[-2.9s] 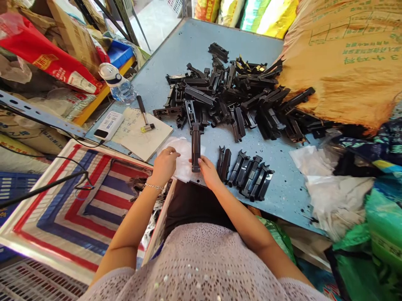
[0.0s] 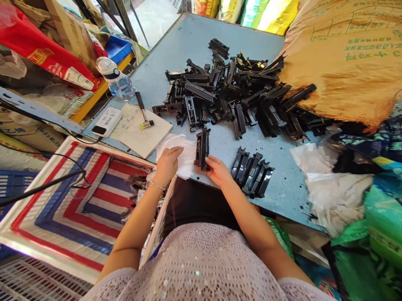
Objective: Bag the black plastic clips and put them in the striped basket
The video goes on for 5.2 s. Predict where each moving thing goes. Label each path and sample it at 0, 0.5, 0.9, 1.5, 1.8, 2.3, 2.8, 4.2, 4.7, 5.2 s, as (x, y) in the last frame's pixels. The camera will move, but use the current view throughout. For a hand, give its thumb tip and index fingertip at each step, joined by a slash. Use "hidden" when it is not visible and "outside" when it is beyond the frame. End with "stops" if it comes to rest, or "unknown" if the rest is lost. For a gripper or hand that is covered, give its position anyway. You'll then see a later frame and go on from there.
black plastic clip: (202, 149) (197, 168) (196, 159) hidden hidden hidden hidden hidden hidden hidden
black plastic clip: (239, 165) (239, 165) (239, 165) (231, 165) (226, 160) (214, 153) (197, 151) (209, 167) (158, 206) hidden
black plastic clip: (251, 172) (251, 172) (251, 172) (251, 172) (251, 172) (251, 172) (251, 172) (251, 172) (253, 175) (235, 157)
small clear plastic bag: (182, 155) (182, 154) (195, 156) (154, 177) hidden hidden hidden hidden hidden hidden
small clear plastic bag: hidden hidden hidden hidden hidden (188, 161) (187, 167) (201, 160) (155, 204) hidden
left hand: (174, 158)/(184, 149) (176, 163)/(184, 148) (194, 183)/(204, 170) (162, 188)/(162, 191) (181, 184)/(182, 185) (187, 158)/(180, 162) (191, 160)/(187, 163) (195, 177)/(208, 161) (161, 203)/(168, 198) (189, 186)/(189, 186)
right hand: (204, 157)/(202, 157) (204, 172)/(198, 166) (198, 167)/(197, 163) (238, 158)/(226, 154) (229, 171)/(231, 157) (217, 169)/(213, 167) (198, 164)/(195, 163) (212, 172)/(208, 180) (252, 172)/(241, 161) (235, 163)/(229, 163)

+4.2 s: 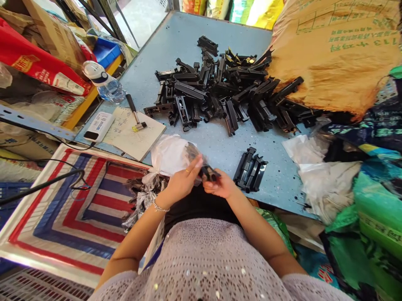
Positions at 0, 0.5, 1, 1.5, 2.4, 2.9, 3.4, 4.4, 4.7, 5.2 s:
black plastic clip: (202, 165) (153, 207) hidden hidden hidden hidden hidden hidden hidden hidden
black plastic clip: (244, 168) (244, 170) (226, 153) (204, 157) (214, 161) (173, 192) hidden hidden hidden hidden
black plastic clip: (256, 174) (256, 174) (256, 174) (256, 174) (256, 174) (256, 174) (252, 173) (197, 157) (196, 171) (151, 191)
small clear plastic bag: (195, 159) (151, 206) hidden hidden hidden hidden hidden hidden hidden hidden
small clear plastic bag: hidden hidden (195, 166) (194, 167) (205, 149) (172, 184) hidden hidden hidden hidden
small clear plastic bag: hidden hidden hidden hidden hidden hidden hidden (180, 156) (184, 156) (148, 189)
left hand: (190, 176)/(201, 160) (157, 204)/(165, 198) (185, 185)/(185, 185) (195, 163)/(191, 163) (196, 175)/(206, 162) (162, 195)/(168, 190) unknown
right hand: (206, 169)/(202, 178) (245, 167)/(234, 157) (228, 160)/(223, 160) (209, 164)/(205, 165) (212, 162)/(210, 151) (224, 181)/(214, 178) (252, 173)/(260, 162) (201, 163)/(198, 161) (200, 171)/(196, 160) (196, 182)/(188, 177)

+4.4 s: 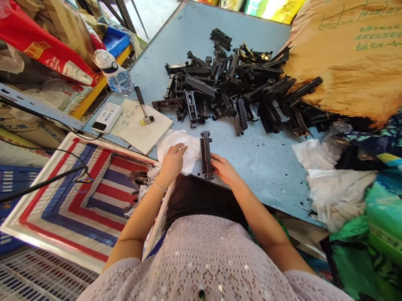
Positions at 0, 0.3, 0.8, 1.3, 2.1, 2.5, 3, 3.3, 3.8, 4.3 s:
black plastic clip: (206, 156) (205, 169) (160, 187) hidden hidden hidden hidden hidden hidden hidden
black plastic clip: (239, 115) (239, 115) (239, 115) (246, 121) (231, 153) (247, 162) (256, 173) stops
black plastic clip: hidden hidden hidden hidden (283, 119) (276, 113) (233, 149) (226, 147) (238, 167) (238, 167)
black plastic clip: hidden hidden hidden hidden hidden hidden hidden (281, 118) (273, 122) (240, 151)
small clear plastic bag: (187, 153) (191, 153) (154, 183) hidden hidden hidden hidden hidden hidden hidden
left hand: (179, 155)/(187, 149) (186, 162)/(197, 148) (175, 198)/(181, 186) unknown
right hand: (208, 162)/(205, 159) (207, 170)/(202, 158) (202, 180)/(195, 174) (242, 129)/(244, 129) (224, 168)/(226, 171) (281, 113)/(283, 113) (243, 155)/(239, 147) (230, 153)/(230, 157) (274, 125)/(278, 124) (242, 168)/(240, 163)

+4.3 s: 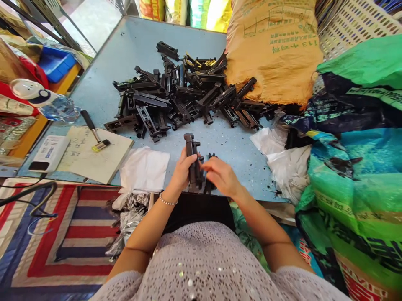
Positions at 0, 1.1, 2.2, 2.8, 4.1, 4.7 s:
black plastic clip: (193, 160) (205, 168) stops
black plastic clip: (229, 115) (212, 128) hidden hidden (192, 164) (192, 164)
black plastic clip: hidden (226, 106) (218, 118) (184, 154) (190, 180) (172, 159)
left hand: (199, 154)/(197, 149) (184, 160)/(181, 154) unknown
right hand: (201, 174)/(201, 169) (222, 127)/(217, 134) (208, 133)/(213, 137) (188, 169)/(196, 164) (206, 182)/(199, 176) (179, 168)/(176, 171)

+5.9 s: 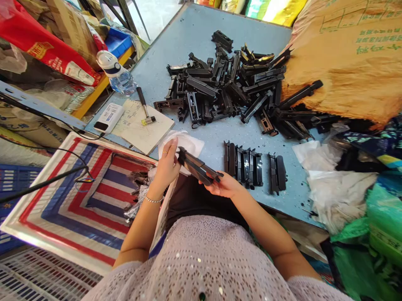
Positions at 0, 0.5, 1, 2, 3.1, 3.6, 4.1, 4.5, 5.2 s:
black plastic clip: (244, 166) (244, 166) (244, 166) (244, 166) (244, 166) (243, 165) (230, 162) (213, 151) (205, 166)
black plastic clip: (231, 159) (231, 159) (223, 162) (192, 164) (200, 152) (156, 202) hidden hidden hidden
black plastic clip: (199, 167) (170, 171) (159, 179) hidden hidden hidden hidden hidden hidden
small clear plastic bag: (180, 153) (169, 169) (159, 176) hidden hidden hidden hidden hidden hidden
small clear plastic bag: hidden hidden hidden (179, 155) (199, 149) (157, 205) hidden hidden hidden
left hand: (176, 162)/(178, 140) (173, 204)/(185, 194) (172, 177)/(167, 178) (172, 157)/(180, 144) (201, 171)/(198, 154) (151, 199)/(158, 196) unknown
right hand: (208, 174)/(203, 181) (204, 183)/(197, 178) (232, 158)/(226, 152) (200, 175)/(196, 161) (199, 165)/(199, 150) (242, 170)/(244, 164) (233, 168)/(230, 169) (212, 159)/(207, 160) (209, 175)/(204, 170)

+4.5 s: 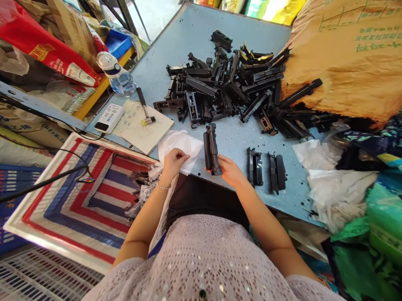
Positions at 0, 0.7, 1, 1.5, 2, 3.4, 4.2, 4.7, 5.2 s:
black plastic clip: (254, 166) (254, 166) (254, 166) (254, 166) (249, 163) (206, 165) (207, 155) (190, 158) (153, 173)
black plastic clip: (212, 150) (205, 165) (205, 167) (182, 170) hidden hidden hidden hidden hidden
small clear plastic bag: (187, 153) (185, 152) (190, 158) (177, 167) (160, 176) hidden hidden hidden hidden
small clear plastic bag: hidden hidden hidden hidden hidden (188, 155) (202, 153) (192, 151) (155, 172)
left hand: (190, 155)/(188, 157) (182, 162)/(185, 142) (181, 166)/(191, 148) (178, 195)/(187, 189) (172, 189)/(171, 192) (184, 159)/(189, 148) (193, 166)/(204, 153) (182, 163)/(188, 158) (163, 180)/(163, 180)
right hand: (211, 158)/(207, 159) (208, 174)/(204, 169) (207, 171)/(200, 164) (216, 182)/(210, 168) (253, 171)/(251, 164) (210, 170)/(205, 163) (207, 159)/(205, 159) (204, 156)/(204, 154) (214, 141)/(213, 141)

